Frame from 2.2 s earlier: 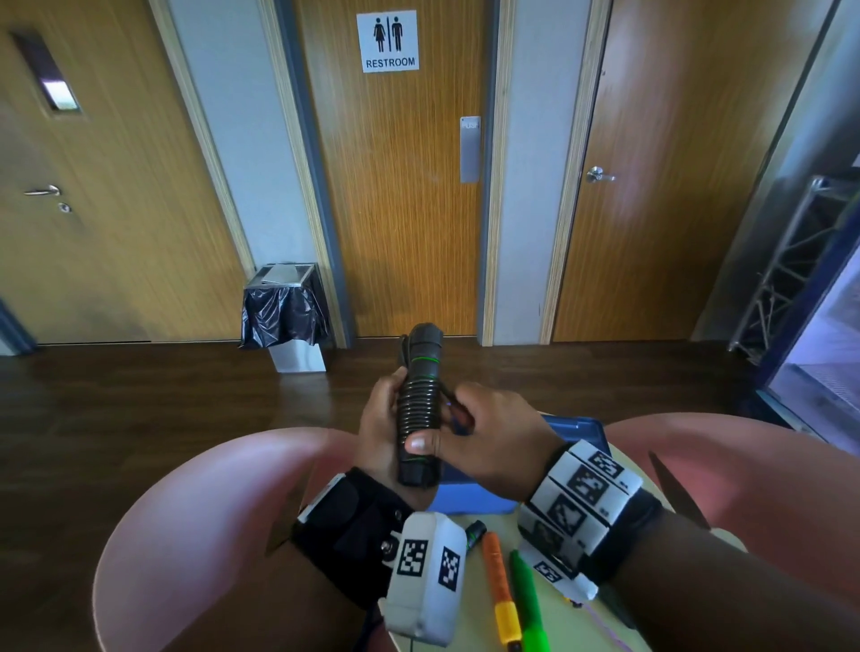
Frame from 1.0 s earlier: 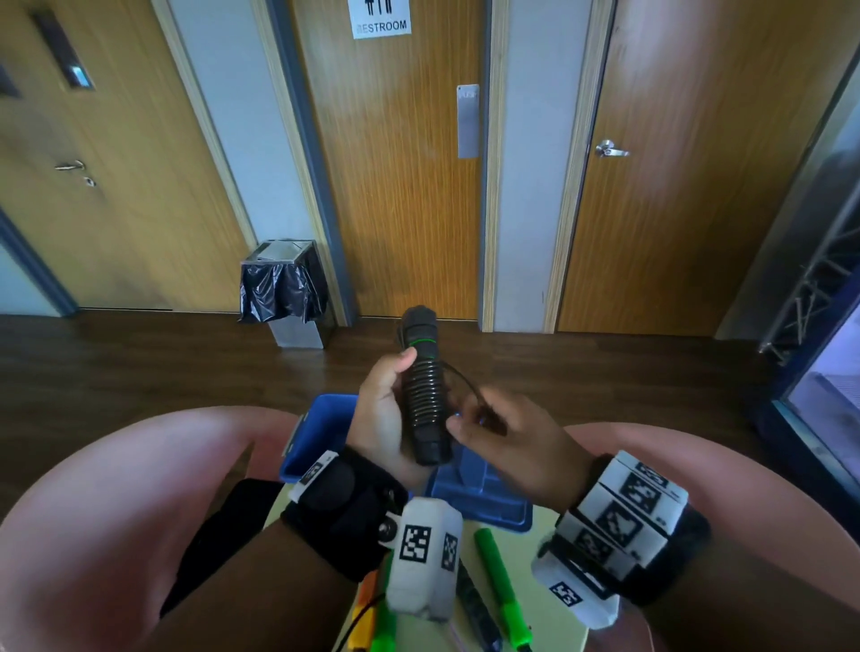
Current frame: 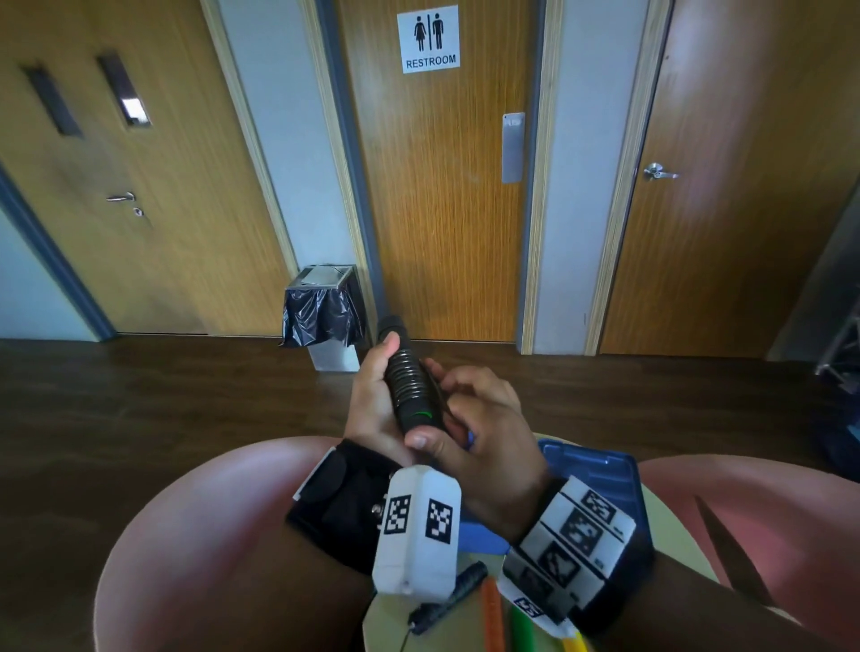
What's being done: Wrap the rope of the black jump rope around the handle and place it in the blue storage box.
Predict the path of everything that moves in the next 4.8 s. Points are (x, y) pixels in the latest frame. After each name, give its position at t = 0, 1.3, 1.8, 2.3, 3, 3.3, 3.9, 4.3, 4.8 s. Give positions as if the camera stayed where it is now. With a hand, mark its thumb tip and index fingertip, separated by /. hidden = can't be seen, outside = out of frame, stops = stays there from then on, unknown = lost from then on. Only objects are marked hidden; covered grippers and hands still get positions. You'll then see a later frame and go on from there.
black jump rope with green-ringed handles: (408, 380) (593, 514) (757, 558) (720, 518) (691, 507) (684, 489) (702, 507) (650, 479) (544, 483)
left hand: (403, 330)/(430, 368) (615, 504)/(595, 486) (775, 556)/(760, 540) (726, 516)/(692, 513) (718, 537)/(687, 513) (704, 499)/(663, 483) (708, 457)/(695, 483) (651, 426)/(629, 459) (519, 435)/(546, 468)
right hand: (409, 433)/(456, 449) (659, 499)/(620, 472) (779, 565)/(772, 552) (755, 504)/(801, 511) (751, 451)/(803, 489) (745, 474)/(806, 519) (732, 617)/(710, 536) (683, 558)/(689, 523) (631, 604)/(620, 579)

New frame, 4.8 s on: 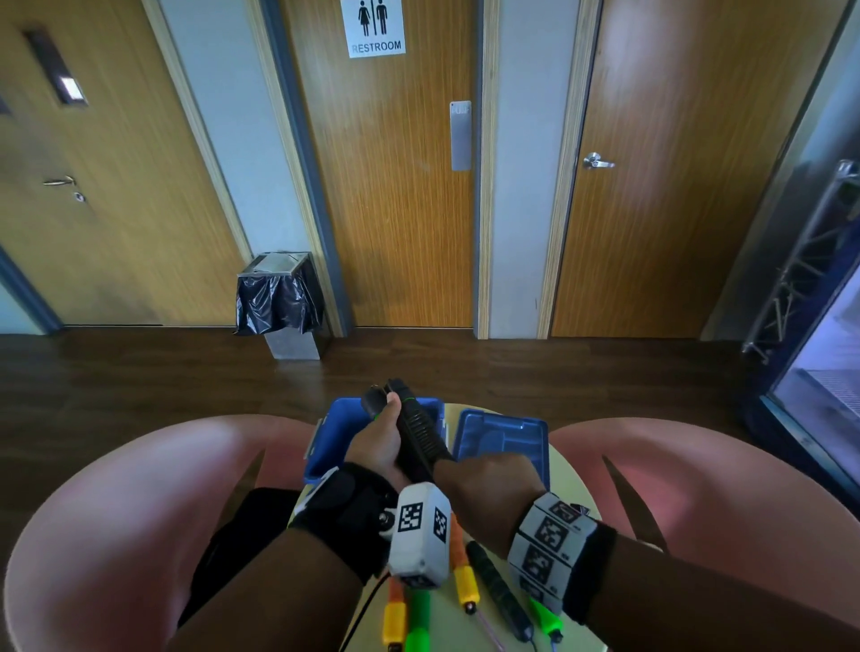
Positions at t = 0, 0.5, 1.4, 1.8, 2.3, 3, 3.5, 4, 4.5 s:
black jump rope with green-ringed handles: (414, 430) (305, 367) (282, 406) (252, 388) (231, 369) (214, 347) (228, 356) (272, 375) (251, 376)
left hand: (400, 391)/(428, 421) (269, 326)/(299, 341) (303, 387)/(303, 395) (253, 383)/(296, 363) (249, 343)/(268, 349) (210, 362)/(274, 329) (230, 374)/(297, 341) (252, 339)/(293, 353) (224, 345)/(283, 350)
right hand: (471, 524)/(461, 503) (307, 405)/(333, 441) (284, 444)/(317, 431) (240, 461)/(283, 440) (247, 417)/(273, 418) (192, 413)/(239, 421) (203, 413)/(257, 417) (291, 438)/(289, 444) (232, 405)/(255, 427)

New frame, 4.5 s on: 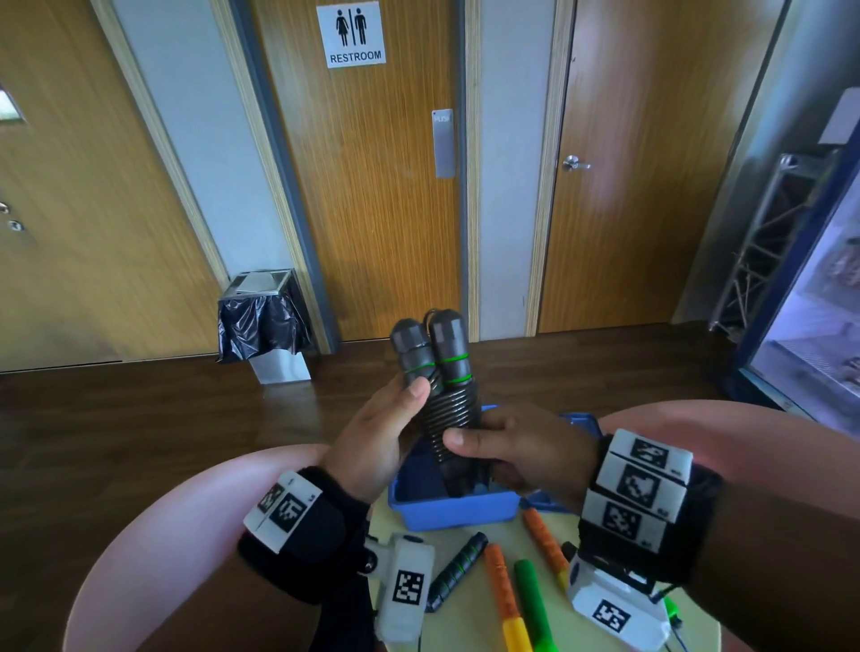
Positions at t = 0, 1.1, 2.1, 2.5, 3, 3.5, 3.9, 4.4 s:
black jump rope with green-ringed handles: (443, 401) (442, 426) (521, 425) (535, 424) (506, 394) (444, 388) (451, 402) (448, 413)
left hand: (429, 370)/(450, 369) (463, 393)/(450, 394) (508, 414)/(501, 448) (522, 427)/(508, 454) (530, 437)/(536, 388) (471, 407)/(452, 374) (479, 421)/(466, 388) (472, 444)/(461, 395)
right hand: (443, 435)/(449, 455) (424, 486)/(432, 491) (483, 364)/(486, 399) (499, 358)/(508, 400) (506, 334)/(474, 383) (480, 456)/(471, 452) (447, 466)/(472, 472) (452, 468)/(494, 501)

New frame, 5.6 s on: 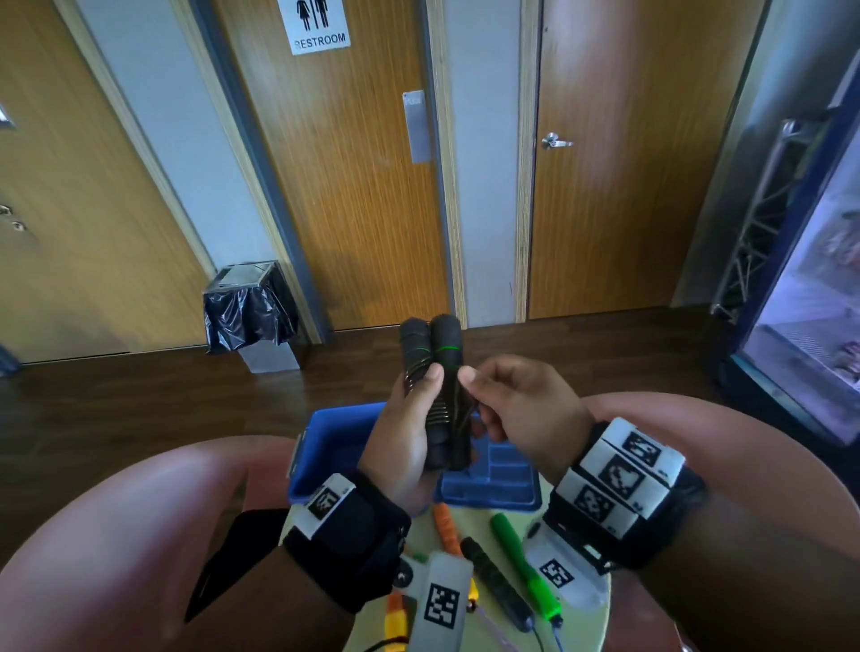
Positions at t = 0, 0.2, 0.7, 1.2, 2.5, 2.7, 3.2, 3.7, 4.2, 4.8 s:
black jump rope with green-ringed handles: (443, 394) (482, 391) (491, 370) (502, 367) (510, 363) (519, 359) (525, 353) (530, 367) (515, 364) (509, 366)
left hand: (441, 366)/(453, 362) (473, 357)/(487, 361) (515, 382)/(497, 342) (512, 376)/(539, 365) (558, 385)/(531, 351) (562, 381)/(535, 351) (567, 375)/(540, 343) (561, 394)/(545, 349) (551, 392)/(532, 348) (516, 339)/(512, 333)
right hand: (461, 365)/(472, 401) (494, 363)/(506, 393) (530, 361)/(508, 362) (568, 352)/(528, 344) (594, 430)/(548, 384) (589, 413)/(564, 412) (561, 382)/(563, 403) (567, 400)/(598, 426) (547, 390)/(574, 413) (537, 383)/(545, 401)

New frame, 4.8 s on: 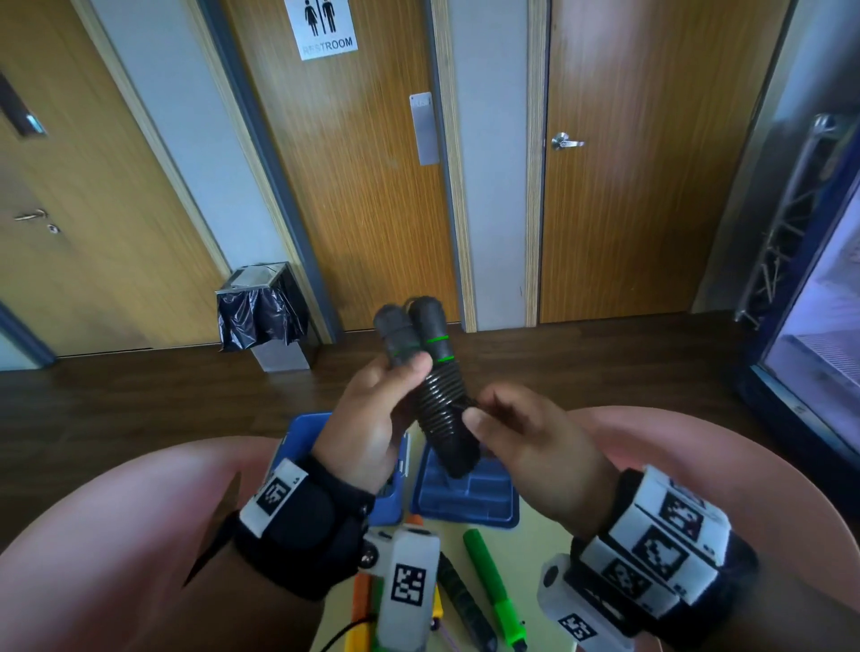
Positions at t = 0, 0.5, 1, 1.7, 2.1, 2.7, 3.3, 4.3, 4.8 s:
black jump rope with green-ringed handles: (435, 390) (430, 411) (432, 412) (369, 426) (266, 427) (184, 389) (166, 384) (181, 394) (168, 394)
left hand: (434, 364)/(445, 354) (421, 356)/(423, 361) (408, 359)/(430, 359) (367, 377)/(376, 384) (272, 378)/(269, 393) (170, 343)/(187, 350) (153, 338)/(173, 341) (170, 343)/(205, 357) (165, 347)/(167, 359)
right hand: (465, 409)/(475, 427) (452, 448)/(467, 454) (458, 446)/(474, 455) (396, 442)/(401, 444) (310, 468)/(315, 460) (241, 389)/(214, 402) (190, 394)/(202, 383) (208, 410)/(209, 405) (209, 414)/(211, 429)

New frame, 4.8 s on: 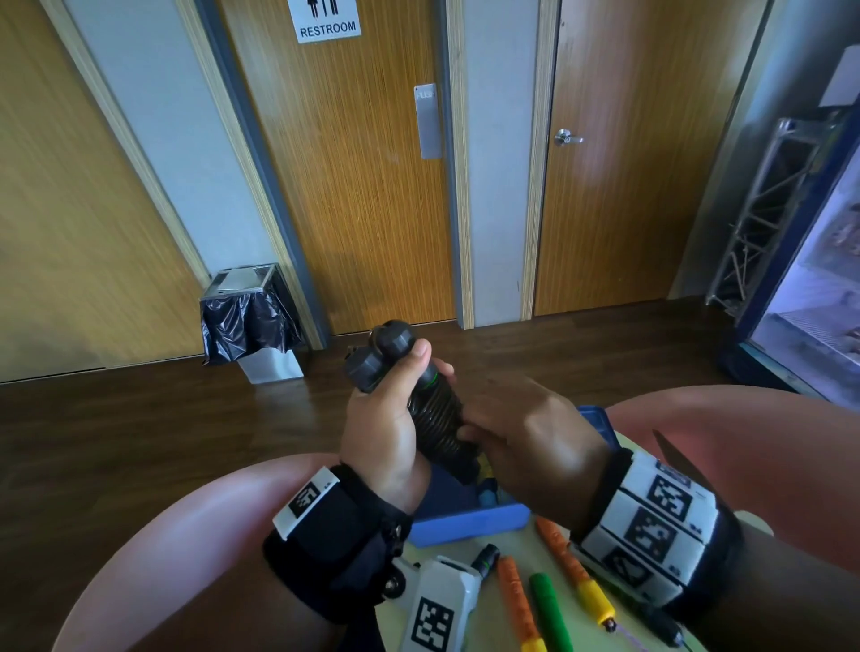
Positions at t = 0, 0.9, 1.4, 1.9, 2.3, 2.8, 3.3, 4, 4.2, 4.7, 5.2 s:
black jump rope with green-ringed handles: (431, 403) (411, 384) (437, 410) (572, 387) (665, 393) (736, 395) (772, 387) (767, 380) (770, 377) (765, 360) (759, 371)
left hand: (433, 347)/(441, 361) (412, 324)/(415, 330) (421, 346)/(430, 350) (555, 324)/(552, 333) (663, 333)/(644, 337) (721, 325)/(704, 331) (779, 320)/(774, 329) (777, 311)/(754, 319) (781, 312)/(763, 320) (773, 293)/(759, 304) (780, 304)/(753, 314)
right hand: (471, 423)/(483, 441) (446, 421)/(457, 413) (489, 435)/(490, 445) (622, 399)/(642, 403) (724, 387)/(698, 382) (781, 382)/(787, 410) (787, 382)/(810, 392) (809, 396)/(783, 398) (813, 399)/(784, 397) (795, 380)/(817, 403) (788, 393)/(783, 411)

